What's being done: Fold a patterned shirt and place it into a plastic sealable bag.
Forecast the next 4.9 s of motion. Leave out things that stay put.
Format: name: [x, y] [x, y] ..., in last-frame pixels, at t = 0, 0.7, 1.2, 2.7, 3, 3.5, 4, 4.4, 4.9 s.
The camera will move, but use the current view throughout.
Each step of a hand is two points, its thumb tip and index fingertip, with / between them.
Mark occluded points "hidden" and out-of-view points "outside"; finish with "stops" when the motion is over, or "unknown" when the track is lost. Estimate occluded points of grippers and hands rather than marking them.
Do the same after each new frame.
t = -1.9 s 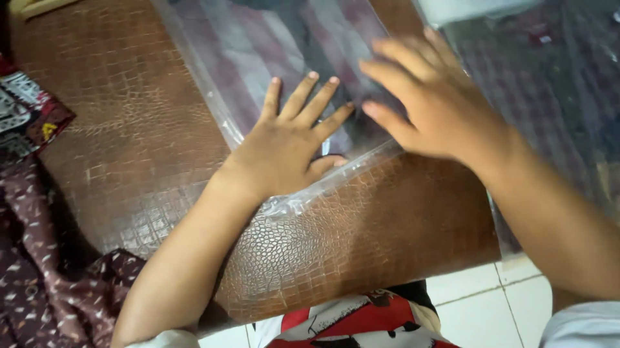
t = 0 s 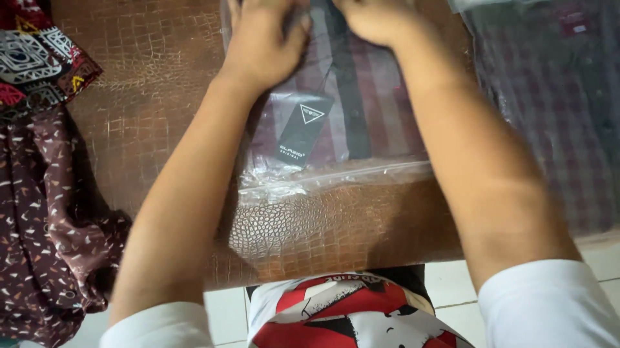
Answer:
striped shirt in clear zip bag: [329, 72] [321, 82] [310, 96] [260, 96] [267, 101] [266, 105] [269, 104] stops
right hand: outside [414, 117]/[429, 81] [396, 43]/[397, 37] outside outside outside outside outside outside

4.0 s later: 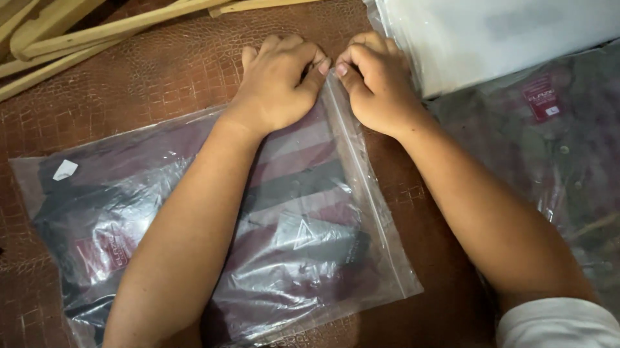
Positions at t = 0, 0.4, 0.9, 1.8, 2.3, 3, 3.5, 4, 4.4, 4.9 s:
right hand: [342, 70]/[342, 69] [341, 71]/[341, 72] [340, 80]/[343, 79] [339, 80]/[340, 81] [331, 87]/[336, 85] [337, 101]/[344, 97] [338, 111]/[345, 108] [339, 111]/[343, 108] [341, 123]/[341, 115] [334, 104]/[359, 114]

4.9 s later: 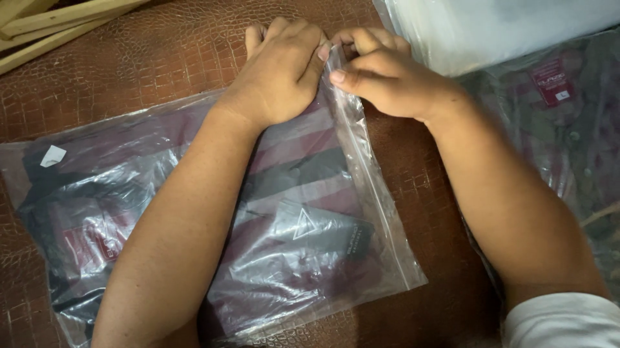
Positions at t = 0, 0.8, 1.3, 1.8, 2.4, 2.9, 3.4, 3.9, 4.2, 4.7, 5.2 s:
right hand: [332, 89]/[358, 100] [327, 99]/[357, 102] [329, 123]/[345, 106] [350, 119]/[368, 125] [352, 129]/[349, 130] [363, 123]/[353, 130] [351, 113]/[360, 119] [351, 123]/[353, 123] [351, 119]/[351, 115] [349, 124]/[351, 125] [357, 136]/[360, 141]

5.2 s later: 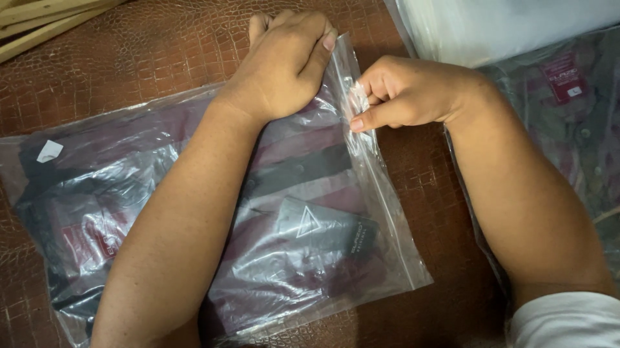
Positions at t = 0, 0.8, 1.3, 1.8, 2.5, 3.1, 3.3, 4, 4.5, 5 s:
striped shirt in clear zip bag: [231, 213] [231, 213] [231, 214] [231, 215] [231, 216] [221, 208] [227, 206] [227, 220] [205, 207] [211, 218]
left hand: [325, 41]/[327, 51] [326, 43]/[328, 51] [326, 43]/[326, 51] [326, 45]/[327, 51] [327, 42]/[327, 50] [324, 33]/[328, 24] [387, 52]/[387, 38] [363, 294]/[358, 237] [384, 318]/[388, 252] [441, 342]/[435, 270]
right hand: [361, 130]/[364, 134] [354, 138]/[372, 139] [359, 141]/[363, 144] [368, 147]/[366, 149] [355, 129]/[362, 134] [330, 96]/[340, 116] [349, 94]/[343, 111] [332, 95]/[339, 110] [345, 133]/[350, 138] [361, 149]/[371, 152]

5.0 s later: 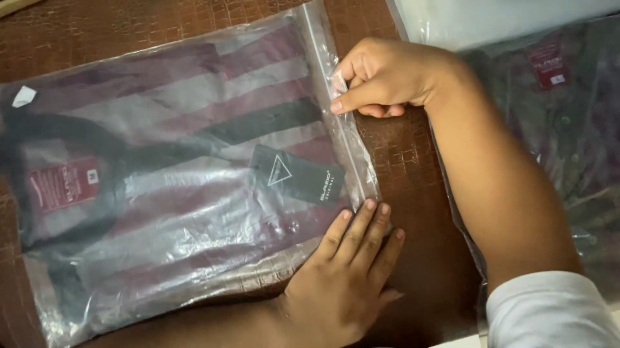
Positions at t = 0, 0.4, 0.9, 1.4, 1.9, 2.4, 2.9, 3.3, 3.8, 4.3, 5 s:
left hand: [400, 295]/[399, 228] [398, 300]/[398, 233] [398, 300]/[399, 232] [400, 300]/[401, 234] [400, 302]/[401, 234] [400, 301]/[401, 235] [401, 302]/[402, 236] [400, 303]/[402, 236] [400, 302]/[402, 235] [400, 302]/[402, 236] [395, 284]/[406, 241]
right hand: [339, 114]/[349, 117] [343, 114]/[350, 116] [351, 129]/[354, 131] [339, 105]/[359, 111] [336, 93]/[346, 103] [354, 133]/[364, 135] [358, 133]/[360, 137] [360, 140]/[363, 144] [358, 139]/[369, 142] [359, 139]/[366, 143] [332, 73]/[356, 112]

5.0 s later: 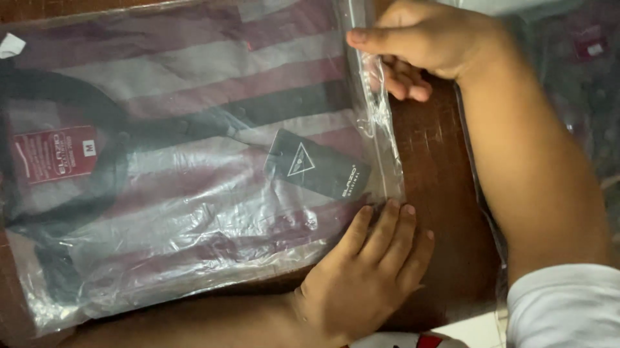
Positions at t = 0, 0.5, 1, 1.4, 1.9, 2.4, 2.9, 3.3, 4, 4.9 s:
striped shirt in clear zip bag: [194, 147] [197, 155] [191, 155] [197, 147] [203, 151] [202, 153] [203, 153] [203, 154] stops
left hand: [409, 270]/[424, 226] [370, 236]/[372, 231] [390, 247]/[388, 237] [393, 235]/[386, 230] [386, 236]/[382, 232] [385, 237]/[382, 231] stops
right hand: [355, 37]/[376, 84] outside/[363, 58] [372, 121]/[386, 135] [383, 128]/[378, 132] [380, 143]/[380, 148] [378, 129]/[383, 134] [376, 132]/[378, 134] [376, 122]/[377, 126] [375, 137]/[373, 139] [381, 153]/[387, 159]

